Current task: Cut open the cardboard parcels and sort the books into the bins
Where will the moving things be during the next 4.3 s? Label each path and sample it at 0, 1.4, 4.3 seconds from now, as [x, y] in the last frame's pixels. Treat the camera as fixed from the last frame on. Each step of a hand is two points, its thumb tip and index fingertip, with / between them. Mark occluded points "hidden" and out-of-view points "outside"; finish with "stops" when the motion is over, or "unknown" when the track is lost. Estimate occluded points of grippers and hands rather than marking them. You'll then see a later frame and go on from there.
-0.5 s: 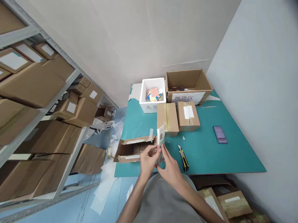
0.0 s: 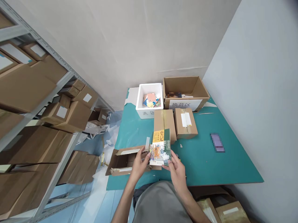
green and yellow book: [161, 147] [155, 101] [155, 101]
left hand: [151, 153]/[148, 146] [127, 179]/[126, 177] [123, 173]/[113, 169]
right hand: [169, 158]/[168, 147] [153, 170]/[152, 161] [150, 170]/[149, 168]

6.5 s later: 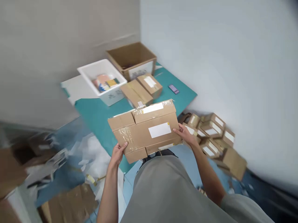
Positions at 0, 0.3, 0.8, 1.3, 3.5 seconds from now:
opened cardboard box with torn tape: [147, 130] [173, 136] [204, 144] [240, 188] outside
left hand: [127, 143]/[126, 141] [157, 137]/[154, 134] [194, 150]/[188, 144] [245, 185]/[240, 180] outside
right hand: [174, 130]/[171, 126] [208, 155]/[205, 150] [250, 177]/[241, 171] outside outside

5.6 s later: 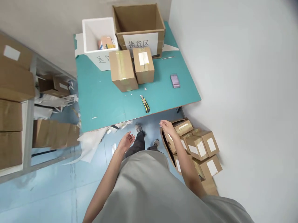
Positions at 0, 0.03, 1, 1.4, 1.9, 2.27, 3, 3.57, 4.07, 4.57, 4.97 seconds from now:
long taped cardboard parcel: [123, 69] [123, 69] [123, 69] [123, 69] [123, 69] [123, 69] [123, 69] [123, 69] [123, 69] [121, 68] [114, 88]
left hand: [131, 132]/[130, 134] [130, 131]/[128, 132] [117, 99]/[114, 100] [120, 104]/[119, 105] [124, 103]/[123, 104] [123, 106]/[123, 106] [107, 107]/[106, 109] [76, 126]/[74, 128] [97, 104]/[96, 106] [117, 82]/[114, 80] [104, 107]/[99, 105]
right hand: [160, 124]/[159, 123] [158, 122]/[157, 122] [165, 97]/[167, 98] [165, 98]/[165, 99] [166, 96]/[165, 97] [165, 96]/[165, 97] [138, 102]/[138, 102] [54, 110]/[49, 107] [127, 93]/[128, 92] unknown

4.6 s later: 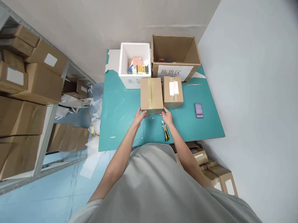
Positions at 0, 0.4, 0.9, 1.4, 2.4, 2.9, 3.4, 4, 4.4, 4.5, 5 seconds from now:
long taped cardboard parcel: [152, 95] [141, 113] [140, 118] [136, 125] [138, 123] [139, 129] [141, 131] [137, 130] [135, 124] [135, 124] [136, 129]
left hand: [146, 110]/[143, 106] [130, 134]/[124, 129] [141, 142]/[137, 137] [133, 145]/[128, 143] [128, 143]/[127, 140] [119, 139]/[121, 139] [131, 149]/[129, 145] [120, 139]/[122, 139] [122, 142]/[123, 140] [124, 143]/[124, 140] [116, 137]/[116, 137]

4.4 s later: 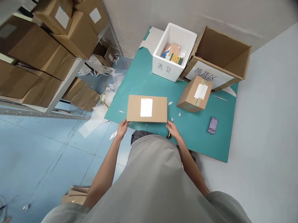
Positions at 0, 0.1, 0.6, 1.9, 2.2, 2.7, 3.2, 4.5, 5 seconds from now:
long taped cardboard parcel: [147, 109] [147, 109] [147, 114] [167, 115] [159, 114] [151, 112] [129, 119] [154, 114] [158, 106]
left hand: [129, 119]/[130, 119] [131, 121]/[131, 119] [127, 113]/[126, 113] [183, 132]/[181, 119] [152, 118]/[146, 112] [132, 115]/[130, 112] [111, 128]/[108, 126] [137, 120]/[137, 122] [138, 110]/[138, 108]
right hand: [165, 123]/[163, 119] [164, 124]/[163, 120] [167, 115]/[167, 112] [187, 123]/[181, 126] [179, 119]/[176, 122] [172, 113]/[170, 113] [148, 114]/[147, 115] [141, 126]/[140, 118] [175, 110]/[178, 108]

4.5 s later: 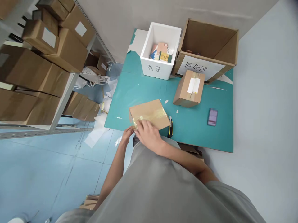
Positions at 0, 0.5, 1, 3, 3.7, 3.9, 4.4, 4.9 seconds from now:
long taped cardboard parcel: [149, 116] [152, 108] [149, 114] [148, 118] [159, 119] [164, 119] [162, 119] [161, 118]
small cardboard parcel with white labels: [190, 89] [190, 89] [190, 89] hidden [190, 79] stops
yellow and black utility knife: [170, 127] [170, 127] [170, 127] [170, 127] [181, 126] [196, 124] [156, 120] [152, 120]
left hand: [135, 124]/[135, 126] [134, 114]/[133, 112] [134, 130]/[131, 128] [162, 97]/[162, 92] [149, 119]/[141, 109] [155, 122]/[146, 110] [150, 124]/[149, 115] [150, 123]/[148, 115]
right hand: [136, 131]/[135, 123] [169, 109]/[171, 106] [167, 127]/[169, 126] unknown

